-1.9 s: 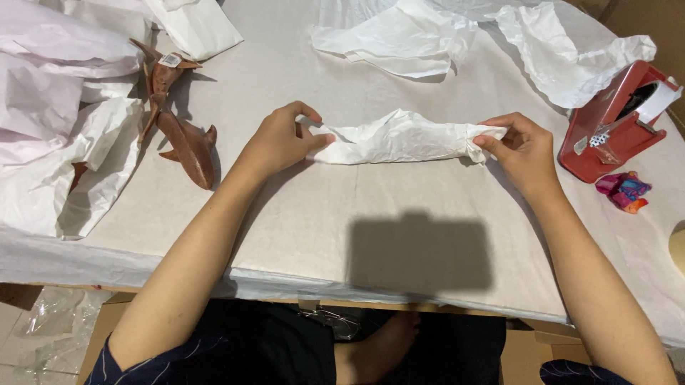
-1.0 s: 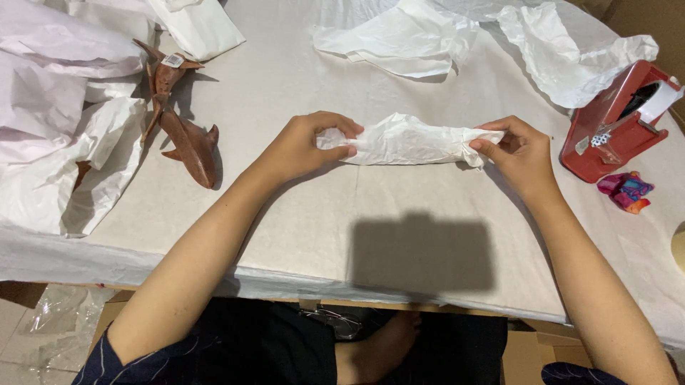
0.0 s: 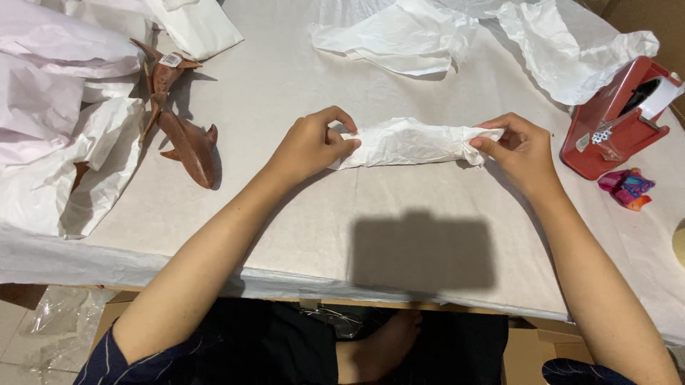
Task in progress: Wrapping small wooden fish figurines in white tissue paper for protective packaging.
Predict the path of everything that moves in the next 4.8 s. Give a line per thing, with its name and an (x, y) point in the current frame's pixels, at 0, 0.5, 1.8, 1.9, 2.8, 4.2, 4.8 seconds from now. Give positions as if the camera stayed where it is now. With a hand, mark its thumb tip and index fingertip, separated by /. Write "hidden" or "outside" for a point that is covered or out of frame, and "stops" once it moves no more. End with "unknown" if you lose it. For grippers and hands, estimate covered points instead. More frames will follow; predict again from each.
wooden fish wrapped in white tissue paper: (408, 143) (410, 142) (372, 158) (372, 160) (395, 143) (387, 157) (387, 156)
left hand: (350, 148)/(352, 135) (350, 147)/(356, 144) (325, 128)/(298, 87) (325, 126)/(313, 90) (361, 153)/(351, 110) (363, 143)/(374, 143) (391, 160)/(387, 148)
right hand: (471, 141)/(481, 127) (470, 142)/(481, 128) (415, 196)/(422, 187) (414, 195)/(422, 187) (458, 153)/(464, 142) (453, 156)/(459, 143) (449, 150)/(473, 135)

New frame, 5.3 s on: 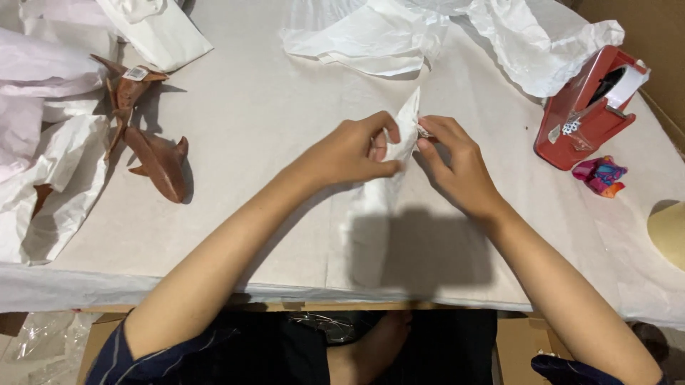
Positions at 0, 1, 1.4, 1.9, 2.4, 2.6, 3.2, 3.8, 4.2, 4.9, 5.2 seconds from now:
wooden fish wrapped in white tissue paper: (383, 182) (402, 198) (405, 212) (415, 216) (411, 215) (414, 213) (415, 211) stops
left hand: (394, 171)/(393, 144) (396, 177)/(401, 155) (390, 184)/(418, 130) (398, 221)/(412, 190) (403, 201)/(393, 193) (403, 198)/(411, 167) (403, 201)/(413, 189) (407, 208)/(409, 133) (404, 210)/(404, 144) (398, 203)/(396, 158) (398, 201)/(395, 157)
right hand: (420, 139)/(419, 124) (415, 152)/(407, 129) (411, 159)/(396, 141) (431, 175)/(393, 141) (415, 200)/(400, 140) (416, 200)/(401, 141) (437, 168)/(395, 135) (431, 152)/(389, 142) (437, 149)/(389, 146) (650, 100)/(642, 115) (633, 90)/(610, 96)

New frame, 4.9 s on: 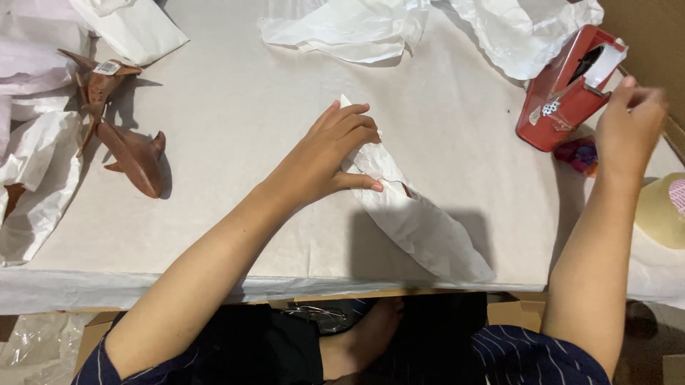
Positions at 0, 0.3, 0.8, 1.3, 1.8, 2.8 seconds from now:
right hand: (632, 79)/(625, 94) (614, 69)/(593, 76) (603, 73)/(604, 79) (599, 79)/(602, 84) (603, 81)/(593, 92) (633, 96)/(606, 109)

